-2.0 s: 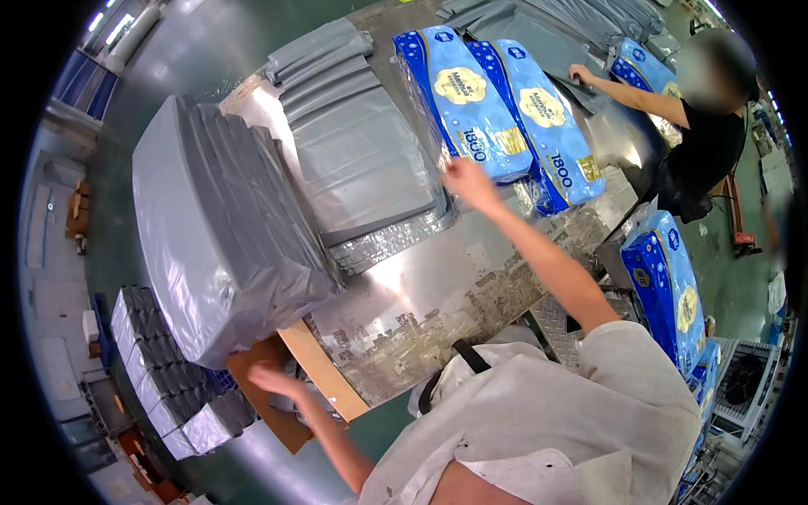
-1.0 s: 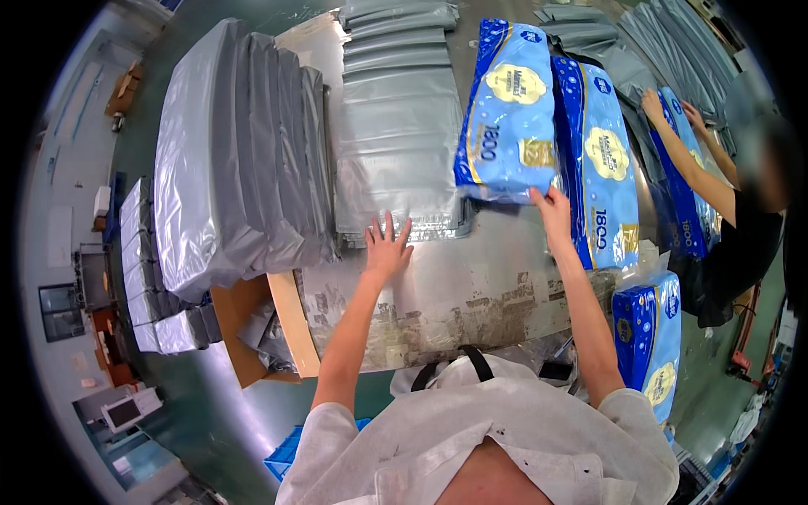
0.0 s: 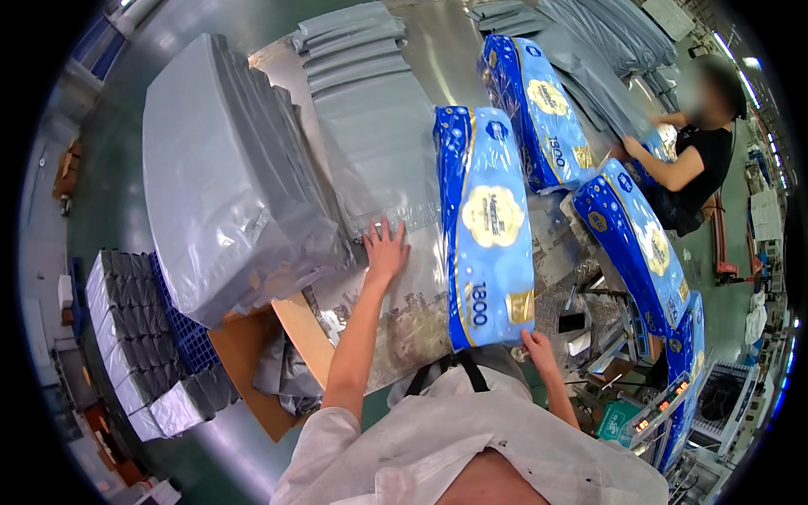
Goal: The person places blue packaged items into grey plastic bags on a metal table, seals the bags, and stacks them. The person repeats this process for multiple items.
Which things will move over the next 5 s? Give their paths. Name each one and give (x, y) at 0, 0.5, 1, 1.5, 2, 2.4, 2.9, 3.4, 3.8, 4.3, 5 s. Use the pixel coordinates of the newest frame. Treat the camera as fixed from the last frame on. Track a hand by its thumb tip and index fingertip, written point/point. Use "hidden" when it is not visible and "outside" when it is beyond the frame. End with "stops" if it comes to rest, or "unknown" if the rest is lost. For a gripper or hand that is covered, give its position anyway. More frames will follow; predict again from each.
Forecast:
blue tissue pack: (487, 225) (484, 249) (458, 270) (439, 293) stops
grey plastic mailer bag: (379, 158) (379, 158) (379, 158) (379, 158) (379, 158) (378, 137) (397, 144) (384, 149) (375, 168) (377, 158) (381, 143)
left hand: (406, 245)/(397, 221) (433, 257)/(438, 249) (410, 327)/(411, 310) (399, 332)/(397, 320) (398, 195)/(374, 182) (450, 184)/(426, 181) (433, 177)/(424, 179) (353, 194)/(353, 183) (355, 223)/(348, 202) (350, 212)/(351, 193) (349, 213)/(345, 206)
right hand: (524, 330)/(523, 341) (518, 319)/(514, 312) (507, 380)/(513, 338) (506, 345)/(502, 330) (442, 158)/(440, 144) (414, 166)/(419, 162) (458, 198)/(447, 194) (449, 188)/(444, 180) (446, 188)/(439, 178) (444, 183)/(440, 179) (458, 190)/(460, 188)

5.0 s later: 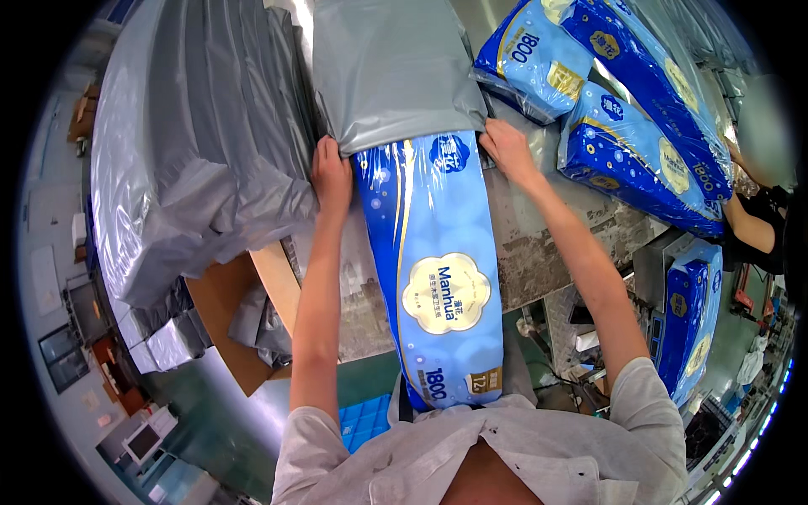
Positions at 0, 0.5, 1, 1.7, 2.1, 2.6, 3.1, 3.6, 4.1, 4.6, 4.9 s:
blue tissue pack: (433, 265) (433, 265) (433, 265) (455, 380) (443, 316) hidden hidden hidden hidden hidden hidden
grey plastic mailer bag: (395, 69) (389, 56) (398, 80) (425, 222) (415, 146) (424, 156) (425, 164) (405, 158) (401, 151) (402, 150) (409, 161)
left hand: (341, 151)/(336, 143) (348, 153)/(346, 151) (361, 205)/(363, 205) (414, 354)/(418, 344) (381, 276)/(384, 266) (401, 300)/(399, 304) (415, 310)/(414, 312) (498, 256)/(503, 266) (501, 250)/(502, 261) (500, 257)/(502, 259) (499, 264)/(501, 264)
right hand: (485, 139)/(489, 136) (468, 132)/(475, 122) (487, 195)/(487, 192) (502, 341)/(495, 335) (510, 280)/(504, 274) (450, 284)/(453, 274) (503, 278)/(514, 266) (508, 257)/(507, 253) (514, 263)/(506, 257) (504, 247)/(503, 249) (515, 245)/(511, 247)

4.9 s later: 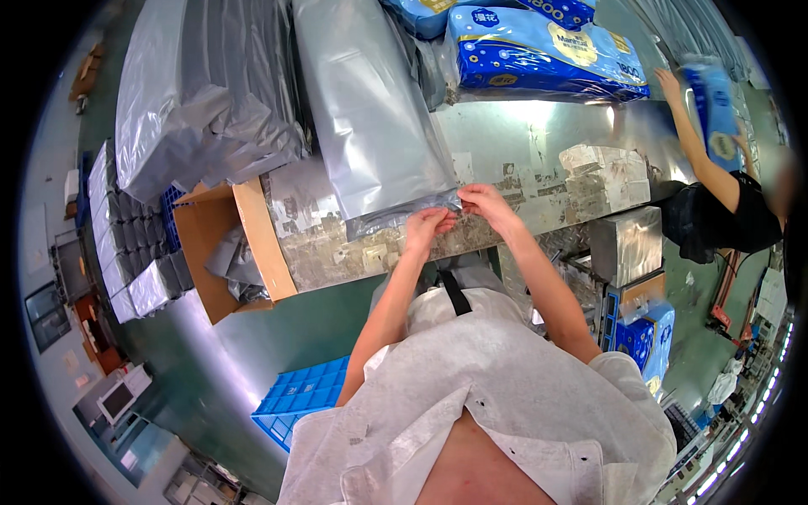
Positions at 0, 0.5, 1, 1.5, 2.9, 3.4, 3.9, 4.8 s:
grey plastic mailer bag: (372, 114) (374, 114) (377, 112) (387, 98) (373, 90) (363, 88) (363, 87) (366, 79)
left hand: (445, 209)/(448, 211) (452, 200)/(454, 204) (440, 208)/(444, 210) (317, 281)/(318, 279) (395, 223)/(394, 206) (392, 229)/(388, 206) (351, 218)/(360, 210) (327, 180)/(329, 181)
right hand: (460, 193)/(458, 195) (459, 198)/(454, 197) (461, 192)/(457, 195) (465, 191)/(467, 193) (416, 209)/(404, 195) (404, 203)/(390, 188) (443, 189)/(434, 187) (461, 141)/(461, 146)

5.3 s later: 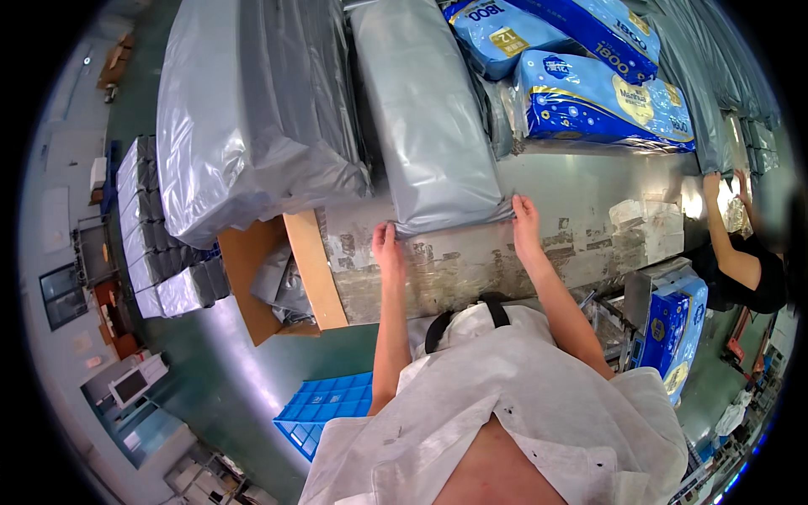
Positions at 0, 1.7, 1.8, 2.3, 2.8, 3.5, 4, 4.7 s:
grey plastic mailer bag: (427, 120) (234, 72) (179, 89) (198, 71) (157, 74) stops
blue tissue pack: (600, 29) (600, 29) (600, 29) (600, 29) (600, 29) (565, 3) (592, 120) (511, 179)
left hand: (390, 226)/(392, 221) (186, 292)/(175, 180) (91, 262)/(118, 170) (154, 159)/(182, 135) (254, 254)/(257, 243) (392, 260)/(390, 258) (511, 166)/(519, 173) (433, 263)/(431, 240)
right hand: (515, 202)/(509, 200) (468, 295)/(487, 157) (258, 204)/(293, 104) (194, 116)/(246, 62) (492, 126)/(502, 113) (634, 99)/(638, 101) (615, 209)/(622, 198) (542, 269)/(555, 219)

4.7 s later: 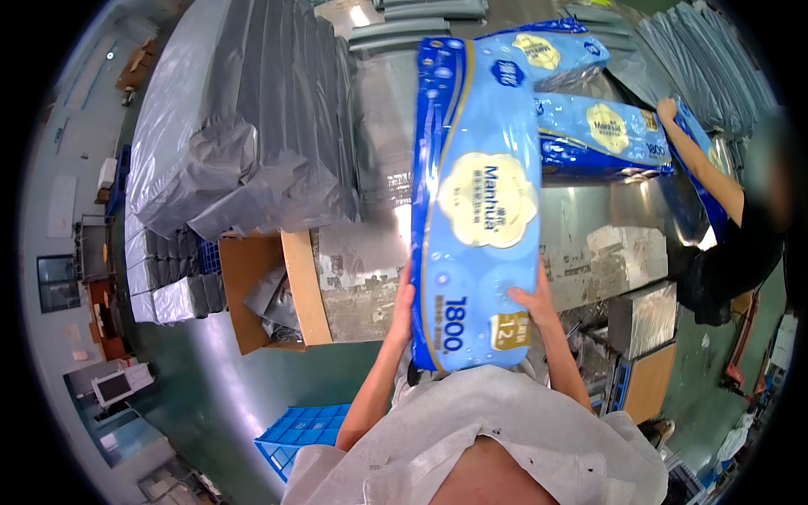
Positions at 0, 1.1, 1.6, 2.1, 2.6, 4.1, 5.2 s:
blue tissue pack: (477, 205) (424, 272) (425, 261) (425, 261) (425, 261) (425, 261) (442, 340)
grey plastic mailer bag: (384, 133) (384, 133) (384, 133) (407, 105) (407, 101) (403, 103) (421, 209)
left hand: (407, 282)/(409, 264) (396, 310)/(387, 295) (363, 165)/(363, 163) (361, 164)/(367, 149) (369, 167)/(368, 152) (367, 177)/(369, 177) (396, 329)/(393, 331)
right hand: (510, 290)/(525, 245) (470, 289)/(477, 272) (456, 151)/(449, 133) (456, 146)/(451, 139) (457, 142)/(455, 138) (464, 173)/(469, 162) (490, 318)/(492, 320)

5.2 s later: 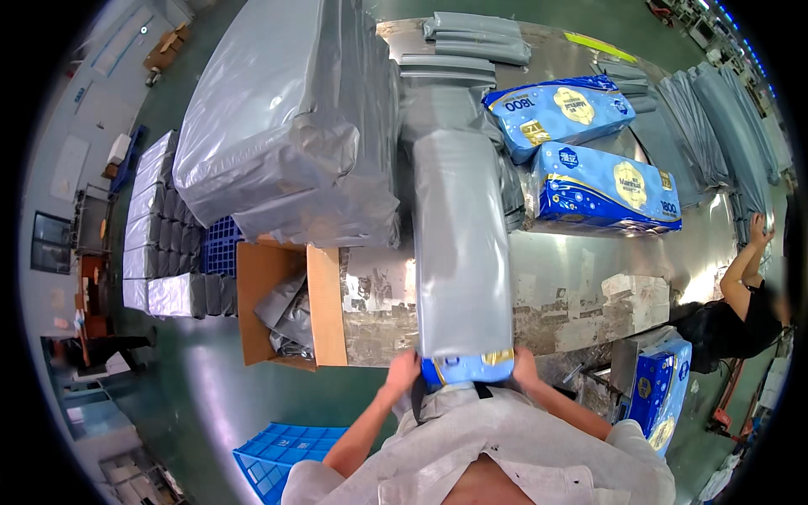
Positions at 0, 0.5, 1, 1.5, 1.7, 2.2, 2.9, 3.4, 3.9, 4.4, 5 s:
grey plastic mailer bag: (461, 240) (455, 227) (455, 239) (457, 255) (457, 245) (454, 242) (455, 243) (456, 243) (451, 221) (478, 247) (466, 237)
left hand: (419, 354)/(414, 356) (420, 340)/(413, 349) (418, 338)/(416, 344) (422, 349)/(418, 353) (484, 341)/(481, 345) (507, 324)/(509, 324) (501, 327)/(502, 328) (496, 336)/(496, 335) (364, 362)/(359, 362) (269, 319)/(268, 321) (313, 349)/(309, 357)
right hand: (510, 350)/(510, 353) (481, 350)/(477, 354) (469, 313)/(470, 303) (506, 331)/(516, 325) (514, 323)/(517, 320) (513, 321)/(509, 324) (513, 319)/(511, 323) (509, 322)/(509, 326) (523, 323)/(524, 327) (532, 321)/(533, 322) (525, 336)/(526, 334)

